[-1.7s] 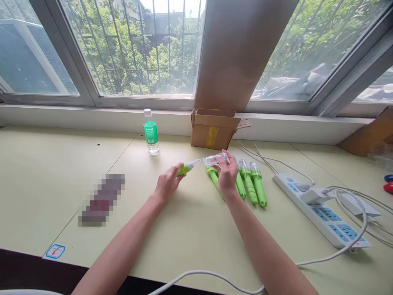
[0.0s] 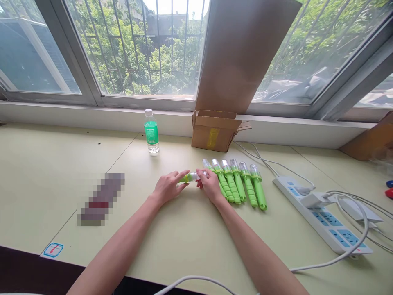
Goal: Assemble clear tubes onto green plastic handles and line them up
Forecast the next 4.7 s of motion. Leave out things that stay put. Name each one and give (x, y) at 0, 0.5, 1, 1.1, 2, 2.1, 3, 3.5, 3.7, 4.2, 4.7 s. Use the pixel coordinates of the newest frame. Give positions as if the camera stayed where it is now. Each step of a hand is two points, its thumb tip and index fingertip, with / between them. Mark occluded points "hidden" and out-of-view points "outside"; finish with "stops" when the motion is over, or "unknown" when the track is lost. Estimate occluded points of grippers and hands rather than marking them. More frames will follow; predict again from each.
green plastic handle: (180, 179) (177, 180) (176, 181) (176, 181) (176, 182) (176, 182) (173, 183) (173, 183) (172, 182) stops
clear plastic tube: (199, 175) (196, 176) (196, 179) (196, 178) (197, 180) (197, 180) (195, 181) (194, 181) stops
left hand: (186, 184)/(188, 173) (187, 185)/(188, 174) (188, 186)/(187, 176) (188, 185)/(187, 176) (191, 188)/(187, 175) (191, 189)/(187, 175) (191, 188)/(185, 175) (189, 189)/(180, 182) (187, 188)/(177, 184) (174, 185)/(175, 185) (175, 183)/(174, 184)

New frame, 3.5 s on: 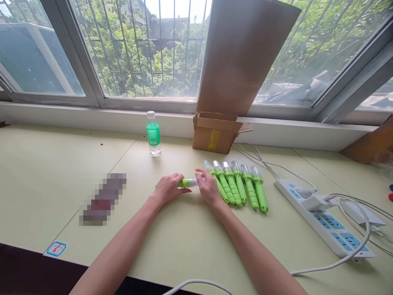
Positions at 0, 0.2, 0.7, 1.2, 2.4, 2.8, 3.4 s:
left hand: (190, 191)/(181, 184) (188, 189)/(178, 185) (175, 186)/(176, 187) (176, 184)/(176, 185) (171, 182)/(174, 183) stops
right hand: (197, 175)/(195, 172) (194, 179)/(193, 173) (193, 178)/(191, 178) (192, 181)/(190, 177) (193, 178)/(191, 184) (192, 186)/(186, 179) (194, 186)/(192, 186)

